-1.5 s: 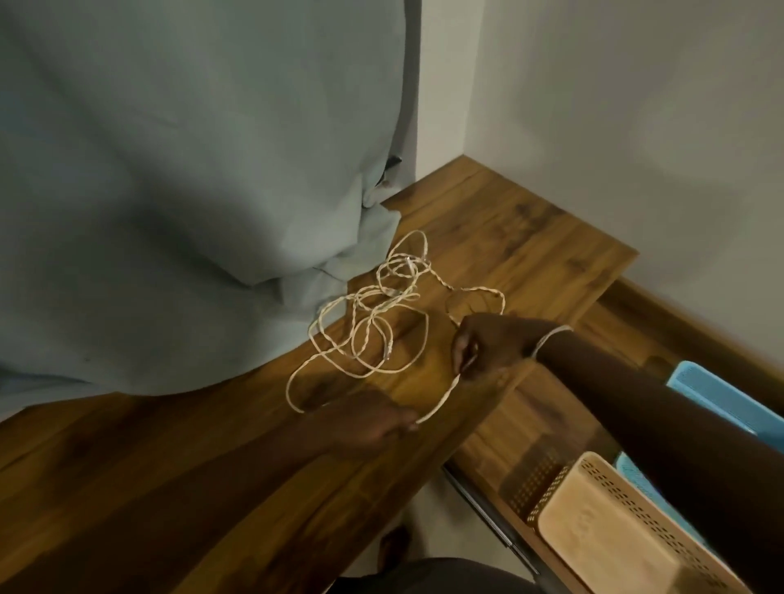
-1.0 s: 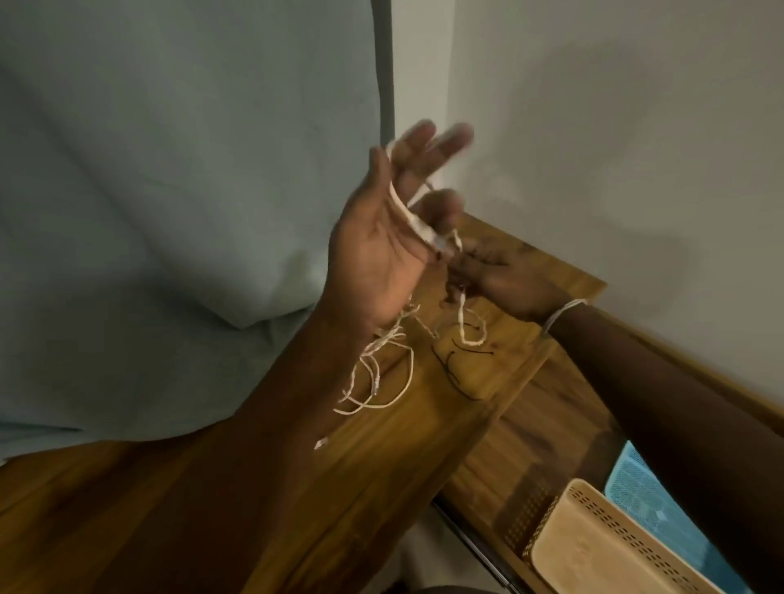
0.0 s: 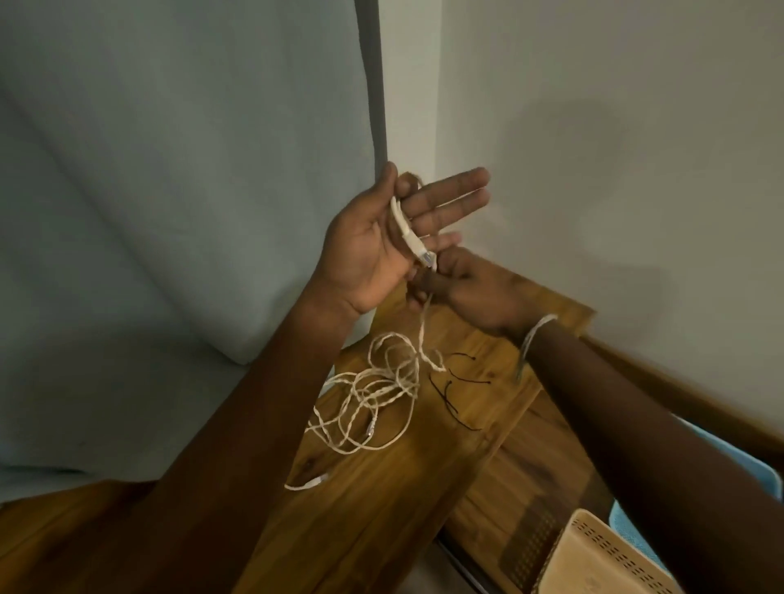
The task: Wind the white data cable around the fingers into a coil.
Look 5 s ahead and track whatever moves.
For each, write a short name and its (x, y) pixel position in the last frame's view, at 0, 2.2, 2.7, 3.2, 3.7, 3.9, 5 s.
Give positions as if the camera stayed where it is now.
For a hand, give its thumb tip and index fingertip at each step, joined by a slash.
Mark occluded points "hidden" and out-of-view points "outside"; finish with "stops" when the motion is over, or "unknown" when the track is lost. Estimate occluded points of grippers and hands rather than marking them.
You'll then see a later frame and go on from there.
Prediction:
white twisted data cable: (421, 254) hidden hidden hidden (293, 137) (322, 171) (301, 133)

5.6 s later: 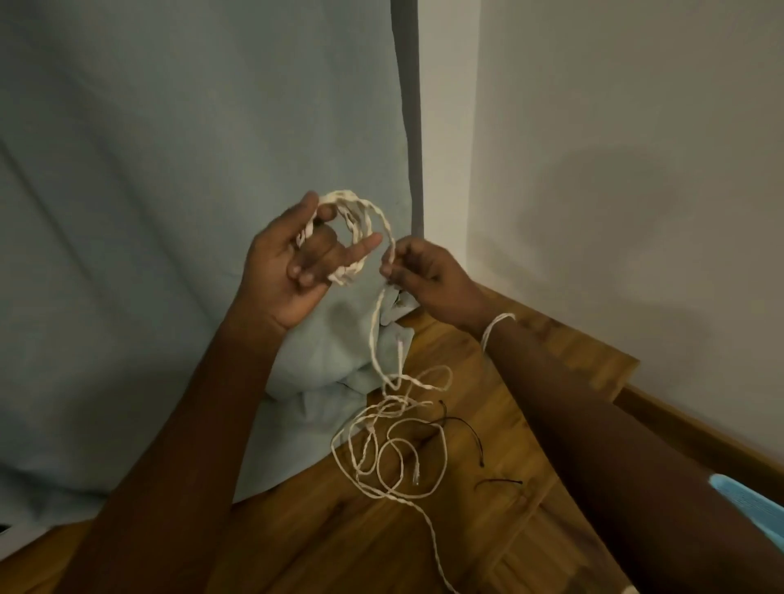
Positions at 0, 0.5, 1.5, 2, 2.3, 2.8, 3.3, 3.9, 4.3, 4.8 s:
white twisted data cable: (345, 233) (299, 240) (265, 252) (383, 328) (383, 278) (373, 266) (408, 312) (435, 359) (441, 343) (425, 362)
left hand: (323, 208)/(334, 231) (268, 197)/(293, 210) (236, 207)/(258, 226) (390, 305)/(391, 335) (358, 242)/(368, 276) (396, 271)/(391, 273) (435, 349)/(436, 320) (427, 380)/(443, 360) (443, 338)/(449, 342) (420, 342)/(424, 363)
right hand: (384, 269)/(385, 267) (361, 399)/(358, 404) (393, 367)/(380, 373) (424, 250)/(416, 252) (412, 294)/(396, 300) (400, 311)/(386, 305) (424, 326)/(427, 327) (420, 333)/(414, 326) (438, 305)/(438, 317) (453, 329)/(436, 342)

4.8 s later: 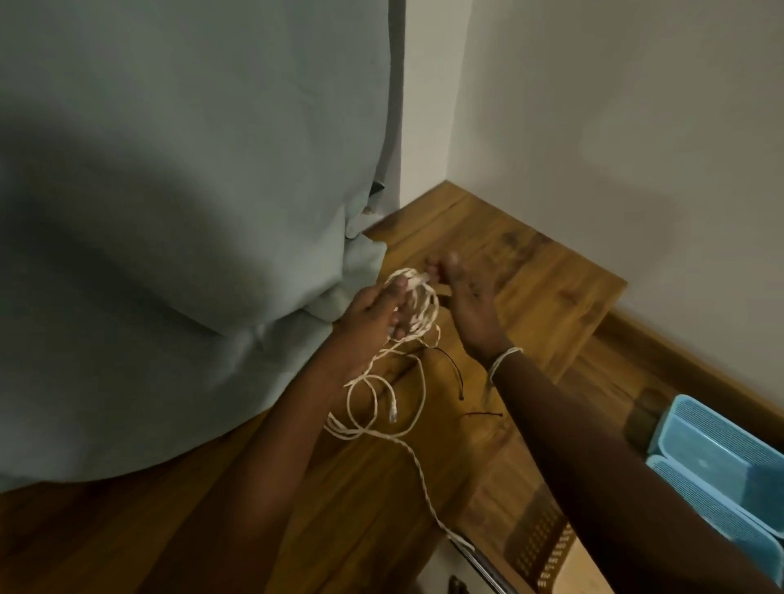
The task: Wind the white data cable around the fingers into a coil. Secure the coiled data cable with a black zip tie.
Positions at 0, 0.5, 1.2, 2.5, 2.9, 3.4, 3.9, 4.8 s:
white twisted data cable: (413, 304) (338, 339) (436, 316) (466, 282) (499, 269) (522, 274) (533, 273) (512, 350)
black zip tie: (453, 363) (438, 354) (504, 349) (507, 283) (510, 269) (534, 245) (515, 254) (546, 290)
left hand: (407, 277)/(412, 306) (321, 313)/(328, 334) (426, 284)/(444, 294) (455, 247)/(456, 262) (486, 244)/(485, 248) (524, 277)/(507, 278) (529, 280)/(525, 259) (534, 265)/(534, 293)
right hand: (448, 257)/(423, 271) (439, 350)/(434, 344) (493, 340)/(501, 357) (514, 282)/(520, 316) (506, 265)/(497, 283) (552, 246)/(514, 259) (534, 256)/(509, 283) (507, 302)/(475, 313)

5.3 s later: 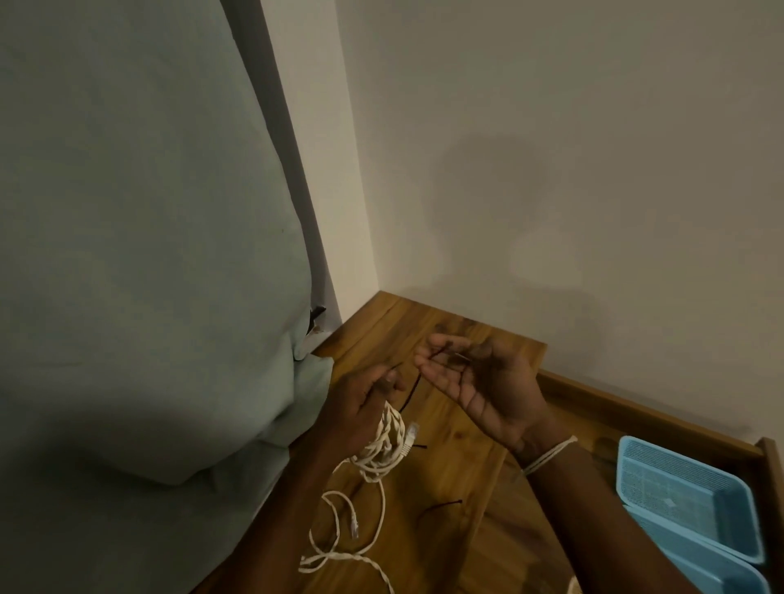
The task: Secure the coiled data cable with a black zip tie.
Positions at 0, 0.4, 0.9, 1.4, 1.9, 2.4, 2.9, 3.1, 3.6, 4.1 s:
white twisted data cable: (386, 443) (400, 441) (398, 443) (399, 448) (418, 403) (452, 372) (454, 366) (445, 370) (450, 377) (447, 389)
black zip tie: (413, 387) (422, 387) (419, 391) (416, 381) (439, 330) (481, 312) (490, 309) (489, 322) (501, 334) (526, 287)
left hand: (393, 367)/(404, 389) (398, 356)/(404, 386) (401, 360)/(411, 382) (406, 355)/(414, 384) (428, 310)/(443, 327) (471, 270)/(490, 277) (480, 263)/(496, 288) (480, 276)/(494, 302) (491, 288)/(499, 300) (475, 322)/(482, 328)
right hand: (458, 352)/(428, 343) (427, 344)/(422, 351) (422, 352)/(415, 355) (421, 349)/(408, 343) (443, 310)/(426, 307) (496, 259)/(472, 258) (497, 271)/(482, 262) (500, 283)/(489, 268) (501, 292)/(493, 292) (617, 210)/(618, 216)

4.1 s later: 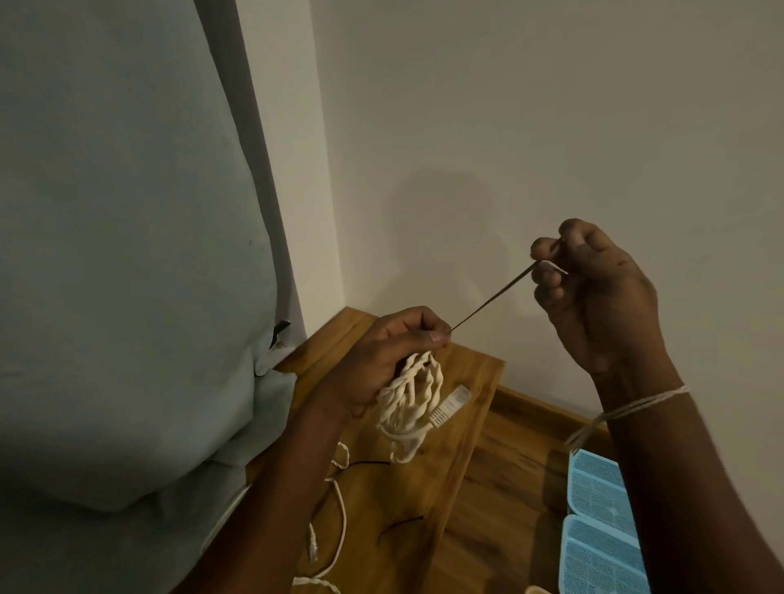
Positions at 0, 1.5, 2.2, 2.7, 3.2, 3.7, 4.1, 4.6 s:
white twisted data cable: (413, 399) (431, 419) (425, 428) (430, 392) (459, 367) (429, 342) (431, 348) (422, 361)
black zip tie: (486, 304) (449, 354) (442, 365) (436, 339) (440, 330) (424, 367) (419, 344) (442, 337)
left hand: (440, 335)/(446, 341) (453, 363)/(458, 361) (435, 369)/(436, 379) (420, 333)/(429, 340) (433, 326)/(446, 312) (423, 334)/(418, 315) (419, 341)/(410, 321) (421, 347)/(425, 329)
right hand: (564, 238)/(564, 243) (452, 347)/(466, 370) (442, 353)/(456, 365) (460, 342)/(445, 337) (458, 361)/(442, 355) (426, 360)/(416, 350) (429, 360)/(445, 362) (479, 339)/(469, 308)

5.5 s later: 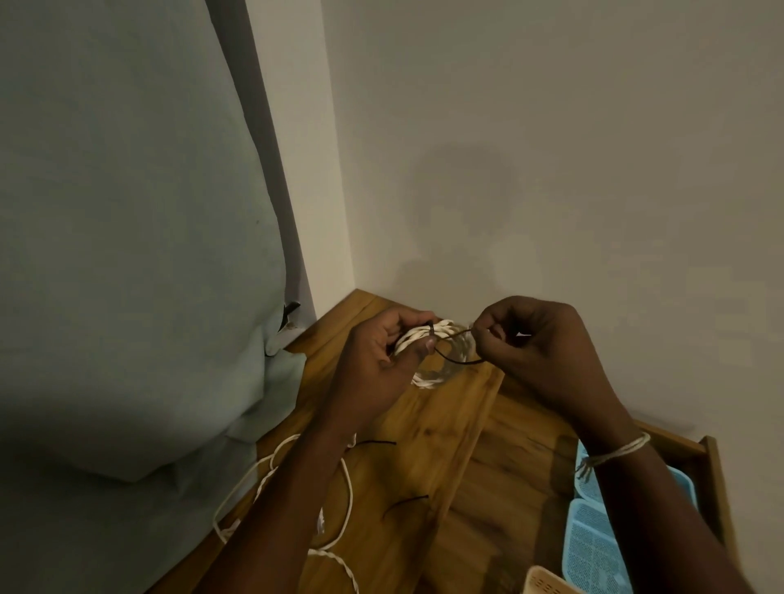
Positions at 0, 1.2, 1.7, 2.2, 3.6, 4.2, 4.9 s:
white twisted data cable: (435, 352) (440, 343) (442, 343) (449, 336) (471, 334) (494, 319) (583, 473)
black zip tie: (453, 358) (453, 356) (460, 356) (459, 346) (472, 323) (474, 301) (579, 444)
left hand: (431, 336)/(434, 310) (432, 328)/(431, 302) (445, 324)/(437, 292) (441, 310)/(439, 298) (442, 296)/(447, 293) (455, 344)/(464, 341) (549, 476)/(542, 469)
right hand: (478, 333)/(474, 336) (474, 317)/(470, 326) (465, 313)/(456, 312) (474, 309)/(467, 288) (470, 313)/(464, 284) (521, 292)/(516, 275) (615, 464)/(603, 442)

